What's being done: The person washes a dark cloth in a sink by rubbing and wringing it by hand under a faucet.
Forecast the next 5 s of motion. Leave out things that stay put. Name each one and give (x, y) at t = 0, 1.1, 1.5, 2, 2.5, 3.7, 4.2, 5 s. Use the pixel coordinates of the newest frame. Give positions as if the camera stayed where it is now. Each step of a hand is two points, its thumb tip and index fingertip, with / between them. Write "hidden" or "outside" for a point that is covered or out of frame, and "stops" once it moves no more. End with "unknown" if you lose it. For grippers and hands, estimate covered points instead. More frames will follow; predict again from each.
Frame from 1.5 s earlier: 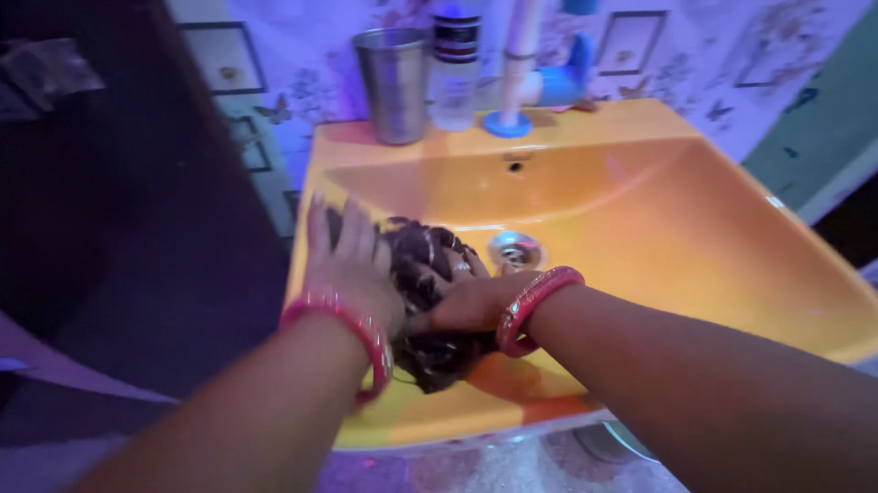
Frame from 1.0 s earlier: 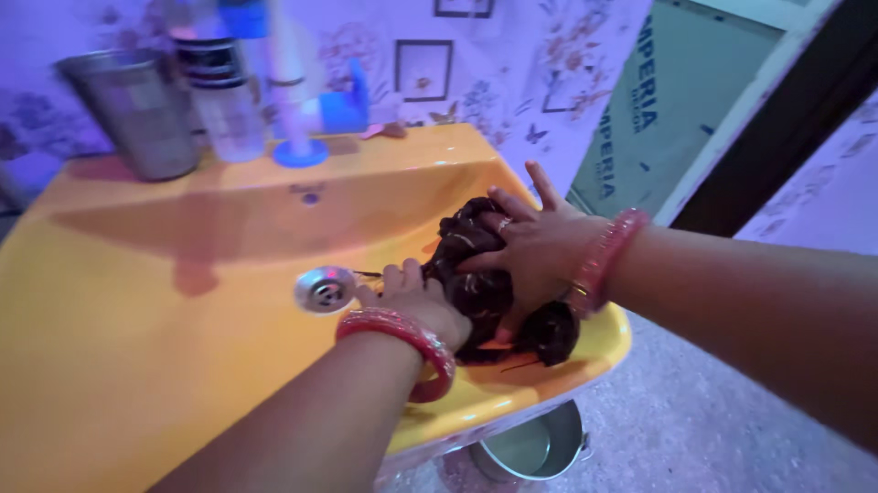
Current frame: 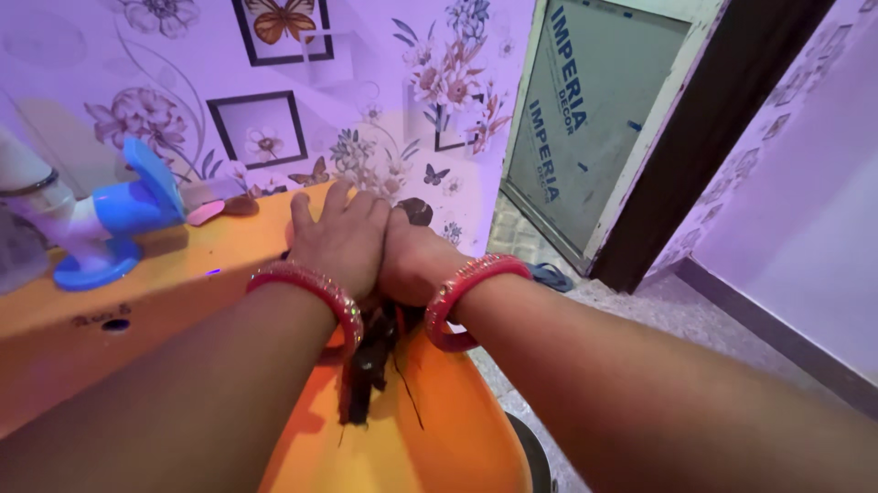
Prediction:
dark brown cloth: (381, 308) outside outside outside (422, 372) outside outside (315, 360)
left hand: (375, 252)/(384, 213) outside/(367, 416) outside outside (469, 425)/(446, 386) outside outside/(108, 459) (359, 434)/(314, 333)
right hand: (367, 282)/(403, 224) outside outside outside (496, 471)/(403, 378) outside outside/(97, 470) (361, 425)/(334, 317)

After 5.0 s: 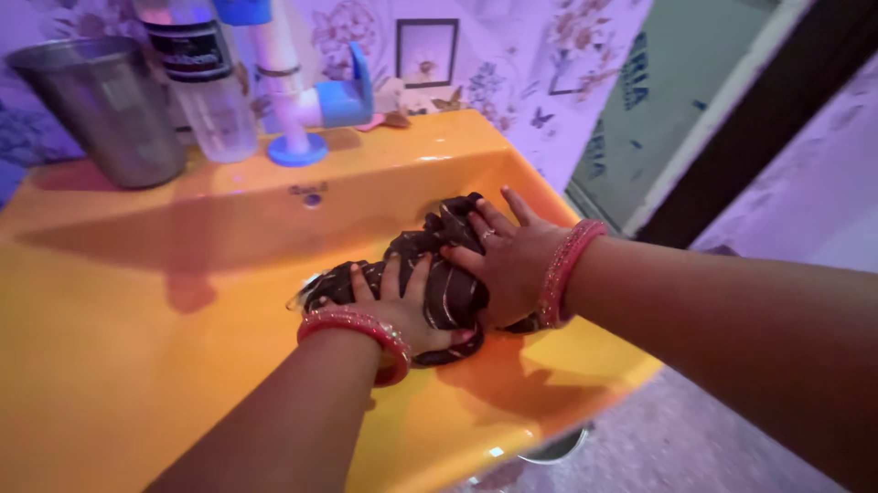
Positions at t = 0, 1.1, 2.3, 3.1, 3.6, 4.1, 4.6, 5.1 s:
dark brown cloth: (432, 281) (187, 320) (136, 317) (163, 396) outside (417, 428) (540, 273) (533, 269)
left hand: (468, 346)/(420, 263) (150, 385)/(189, 283) (119, 368)/(71, 246) (155, 435)/(140, 336) outside/(182, 434) (385, 427)/(377, 386) (587, 314)/(545, 277) (622, 316)/(535, 290)
right hand: (480, 333)/(451, 246) (171, 388)/(214, 271) (125, 379)/(120, 269) (127, 470)/(160, 375) outside/(283, 439) outside/(405, 382) (582, 313)/(560, 267) (572, 294)/(536, 262)

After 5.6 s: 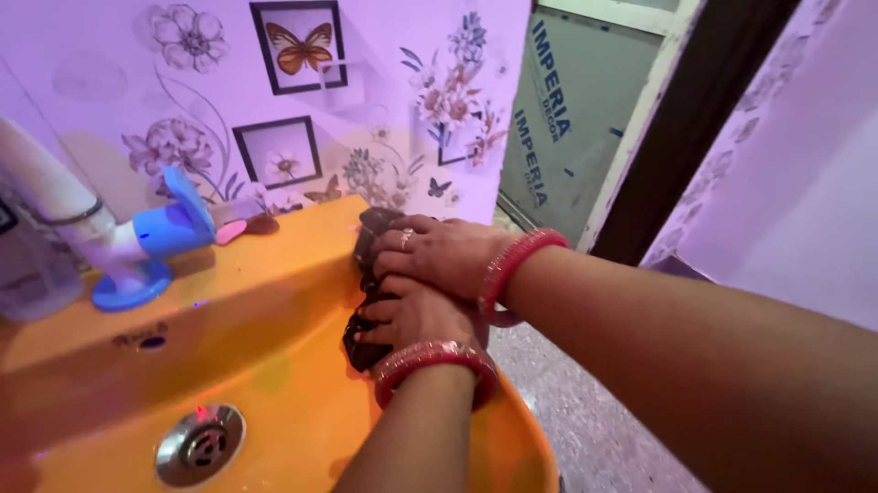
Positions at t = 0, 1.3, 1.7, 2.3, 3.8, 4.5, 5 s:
dark brown cloth: (370, 281) (442, 375) (373, 296) (382, 303) outside outside outside
left hand: (473, 299)/(371, 285) (507, 455)/(444, 407) (472, 340)/(397, 332) (456, 323)/(396, 328) outside outside outside/(170, 399)
right hand: (455, 306)/(385, 275) (497, 411)/(452, 381) (413, 314)/(380, 310) (428, 318)/(405, 304) outside/(343, 472) outside outside/(211, 407)

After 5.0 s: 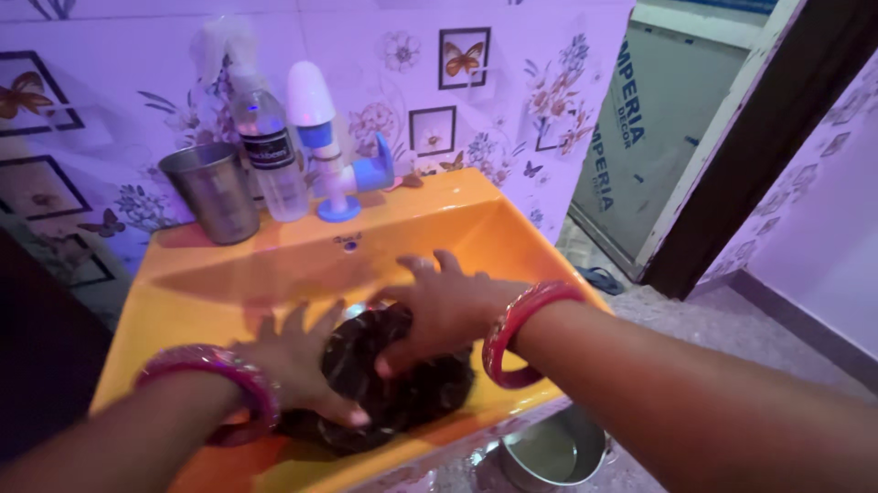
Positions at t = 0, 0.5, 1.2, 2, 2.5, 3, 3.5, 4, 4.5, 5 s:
dark brown cloth: (377, 381) (334, 341) (462, 322) (250, 348) (396, 314) (432, 371) (261, 408) (524, 368) (510, 356) (191, 459)
left hand: (358, 428)/(337, 299) (339, 390)/(315, 308) (480, 375)/(429, 310) (257, 400)/(237, 313) (430, 353)/(367, 304) (419, 419)/(408, 359) (236, 461)/(248, 391) (526, 414)/(473, 335) (501, 399)/(481, 348) outside/(194, 418)
right hand: (388, 376)/(375, 302) (351, 372)/(329, 320) (499, 349)/(470, 302) (269, 387)/(264, 329) (423, 340)/(413, 296) (440, 406)/(453, 348) outside/(262, 408) (585, 400)/(522, 336) (544, 369)/(503, 318) (230, 472)/(207, 427)

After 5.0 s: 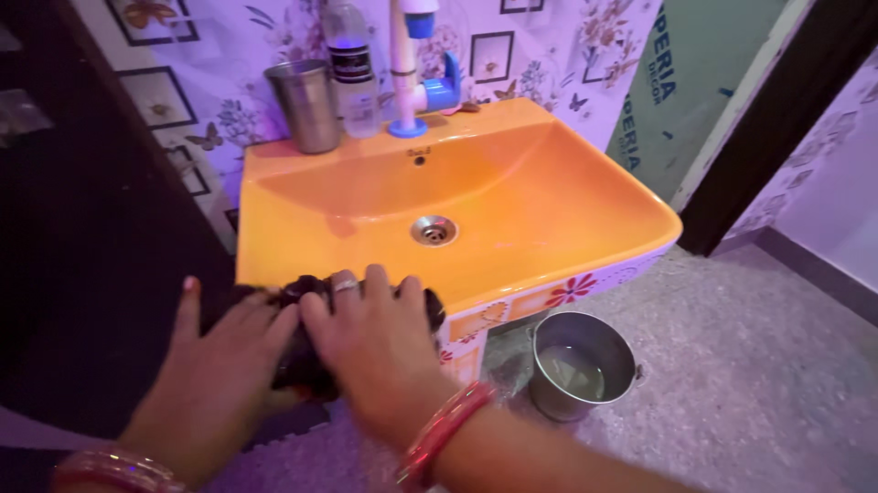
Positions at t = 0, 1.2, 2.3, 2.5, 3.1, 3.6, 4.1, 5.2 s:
dark brown cloth: (305, 336) (551, 274) (414, 321) (393, 288) (360, 251) (447, 215) (417, 299) (460, 272)
left hand: (301, 392)/(301, 307) (537, 333)/(528, 267) (394, 371)/(390, 319) (371, 312)/(399, 287) (403, 336)/(357, 270) (467, 268)/(448, 226) (398, 332)/(414, 321) (446, 285)/(425, 244)
right hand: (341, 345)/(323, 303) (575, 302)/(568, 251) (452, 370)/(410, 295) (431, 300)/(402, 214) (401, 326)/(371, 270) (487, 262)/(486, 219) (404, 331)/(418, 337) (480, 287)/(464, 243)

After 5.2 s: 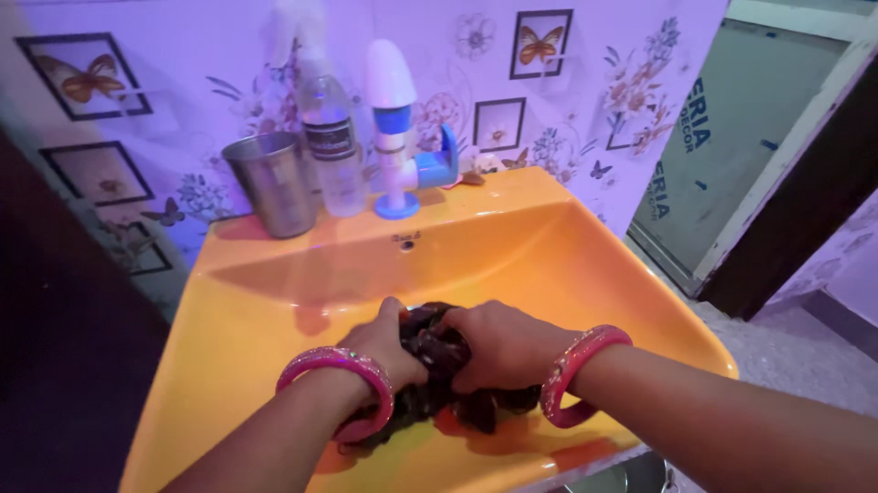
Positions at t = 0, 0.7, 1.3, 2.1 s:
dark brown cloth: (436, 363) (526, 284) (737, 385) (665, 481)
left hand: (421, 376)/(402, 320) (504, 277)/(489, 265) (696, 339)/(675, 333) (442, 327)/(377, 258)
right hand: (457, 387)/(443, 327) (530, 260)/(533, 236) (719, 368)/(731, 352) (454, 331)/(439, 233)

